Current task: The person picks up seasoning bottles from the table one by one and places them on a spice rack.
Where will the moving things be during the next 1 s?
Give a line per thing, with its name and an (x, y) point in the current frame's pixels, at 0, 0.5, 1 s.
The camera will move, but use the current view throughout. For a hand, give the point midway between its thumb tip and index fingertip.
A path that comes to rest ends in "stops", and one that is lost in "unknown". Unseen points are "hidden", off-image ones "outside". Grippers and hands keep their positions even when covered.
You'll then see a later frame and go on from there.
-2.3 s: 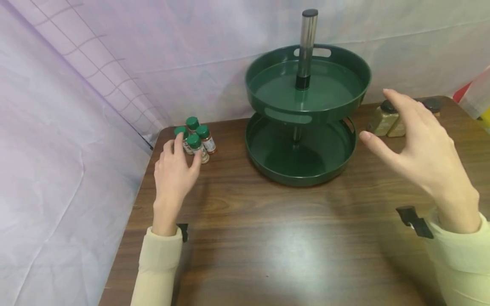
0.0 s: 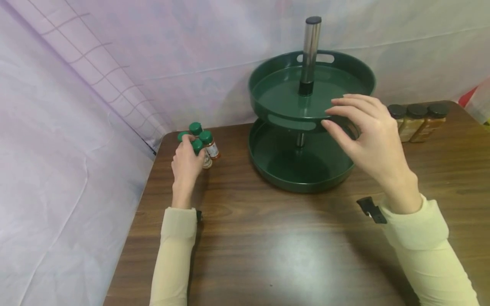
left hand: (198, 144) (195, 141) (192, 133)

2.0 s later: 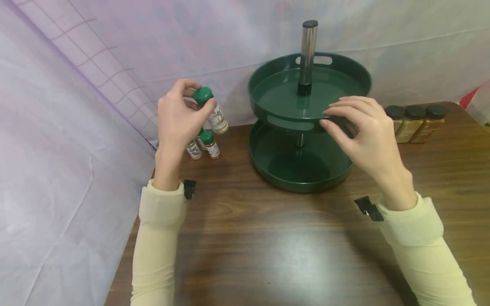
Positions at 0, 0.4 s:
green-capped seasoning bottle with pale powder: (212, 111) (214, 95)
left hand: (204, 94) (208, 77)

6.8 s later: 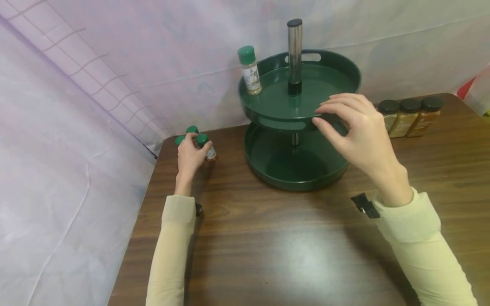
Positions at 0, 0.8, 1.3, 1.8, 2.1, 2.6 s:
green-capped seasoning bottle with red powder: (207, 149) (204, 143) (196, 129) (192, 109) (197, 92) (221, 69)
left hand: (203, 138) (198, 133) (189, 118) (183, 92) (187, 72) (210, 46)

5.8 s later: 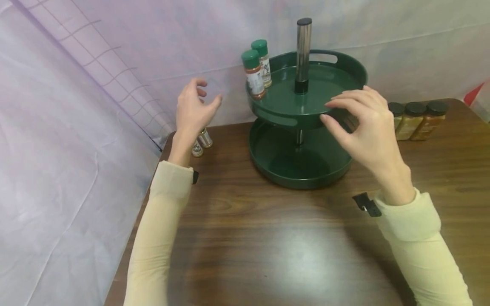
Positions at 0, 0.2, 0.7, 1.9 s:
left hand: (213, 91) (205, 98) (188, 120) (188, 132)
right hand: (323, 112) (325, 111) (334, 107) (335, 108)

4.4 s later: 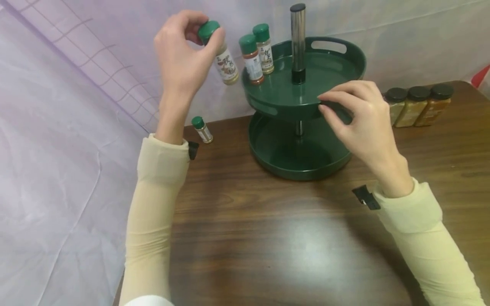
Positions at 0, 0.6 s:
green-capped seasoning bottle with white patterned label: (221, 55) (246, 57)
left hand: (212, 27) (237, 28)

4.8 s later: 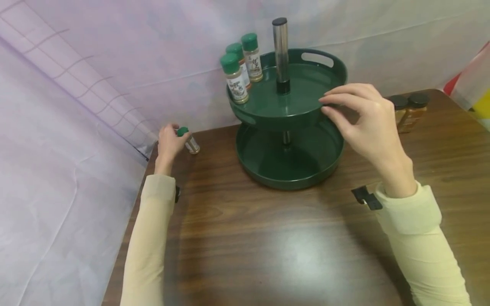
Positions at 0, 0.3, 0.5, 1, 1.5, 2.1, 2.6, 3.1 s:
green-capped seasoning bottle with beige powder: (189, 141) (189, 141) (188, 138) (180, 131) (187, 119) (207, 91) (249, 65) (272, 69)
green rotating two-tier spice rack: (287, 111) (287, 111) (287, 111) (292, 111) (299, 110) (302, 110) (307, 109) (309, 108)
left hand: (183, 130) (183, 130) (181, 127) (171, 118) (169, 106) (179, 73) (207, 49) (235, 55)

